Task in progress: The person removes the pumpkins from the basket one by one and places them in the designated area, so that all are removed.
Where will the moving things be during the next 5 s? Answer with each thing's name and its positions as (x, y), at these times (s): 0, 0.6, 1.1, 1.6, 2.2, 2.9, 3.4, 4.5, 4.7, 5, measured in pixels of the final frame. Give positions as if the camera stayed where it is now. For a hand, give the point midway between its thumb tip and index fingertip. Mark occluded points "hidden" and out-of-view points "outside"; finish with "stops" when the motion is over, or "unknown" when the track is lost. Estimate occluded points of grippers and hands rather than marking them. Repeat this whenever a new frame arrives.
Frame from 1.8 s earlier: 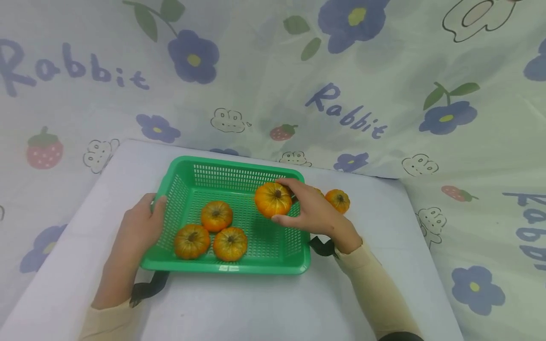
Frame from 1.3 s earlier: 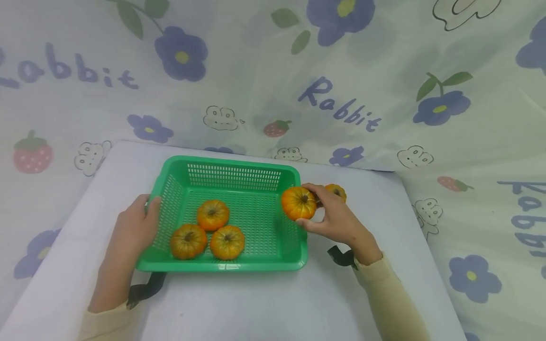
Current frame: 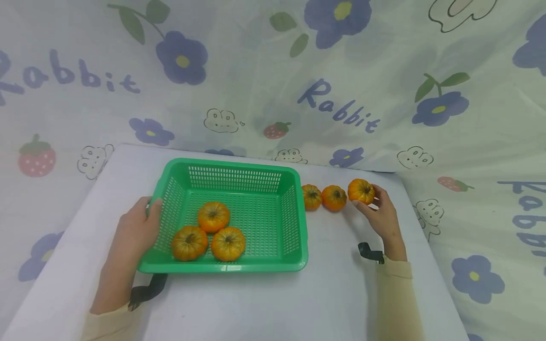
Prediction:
right hand: (362, 193) (363, 197) (358, 201) (359, 200) (369, 197) (352, 160) (243, 165) (202, 215) stops

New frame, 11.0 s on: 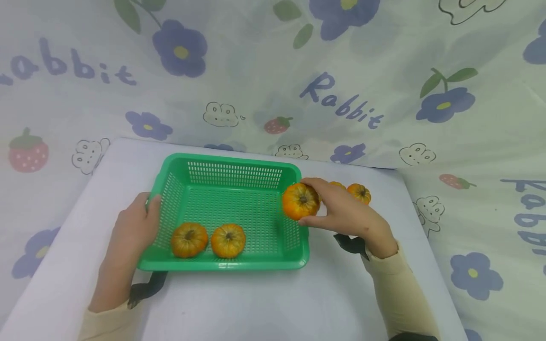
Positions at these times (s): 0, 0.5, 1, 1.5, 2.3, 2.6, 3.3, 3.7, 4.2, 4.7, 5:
small orange pumpkin: (300, 201) (332, 205) (328, 217) (321, 220) (318, 214) (316, 212) (315, 211) (315, 213) (315, 215) (311, 216) (311, 216)
right hand: (294, 204) (324, 207) (324, 221) (317, 223) (315, 221) (316, 220) (314, 220) (315, 220) (315, 219) stops

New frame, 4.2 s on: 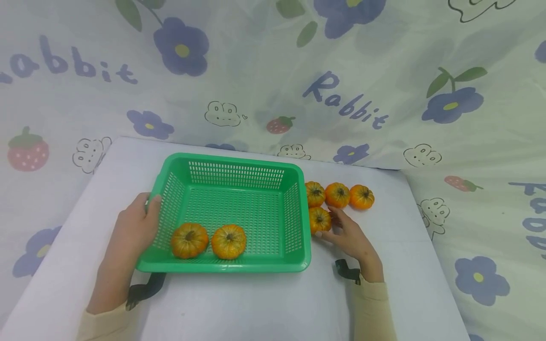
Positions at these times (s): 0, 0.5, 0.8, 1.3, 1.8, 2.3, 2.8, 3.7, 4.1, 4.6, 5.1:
right hand: (317, 221) (320, 220) (322, 221) (323, 215) (303, 199) (245, 206) (218, 221) (214, 234) (217, 234) stops

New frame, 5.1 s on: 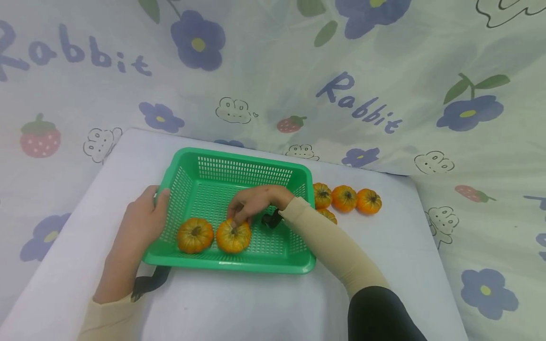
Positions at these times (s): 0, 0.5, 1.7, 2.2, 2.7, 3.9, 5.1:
small yellow-orange pumpkin: (234, 236) (231, 220) (229, 188) (235, 187) (254, 191) (328, 207) (358, 227)
right hand: (224, 227) (224, 211) (225, 179) (232, 178) (250, 181) (334, 200) (366, 223)

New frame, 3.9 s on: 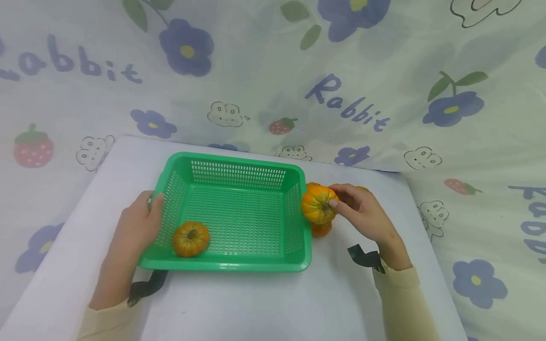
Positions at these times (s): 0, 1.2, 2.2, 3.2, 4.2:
small yellow-orange pumpkin: (320, 205) (351, 224) (343, 222) stops
right hand: (325, 198) (359, 220) (351, 219) (355, 220) (356, 222)

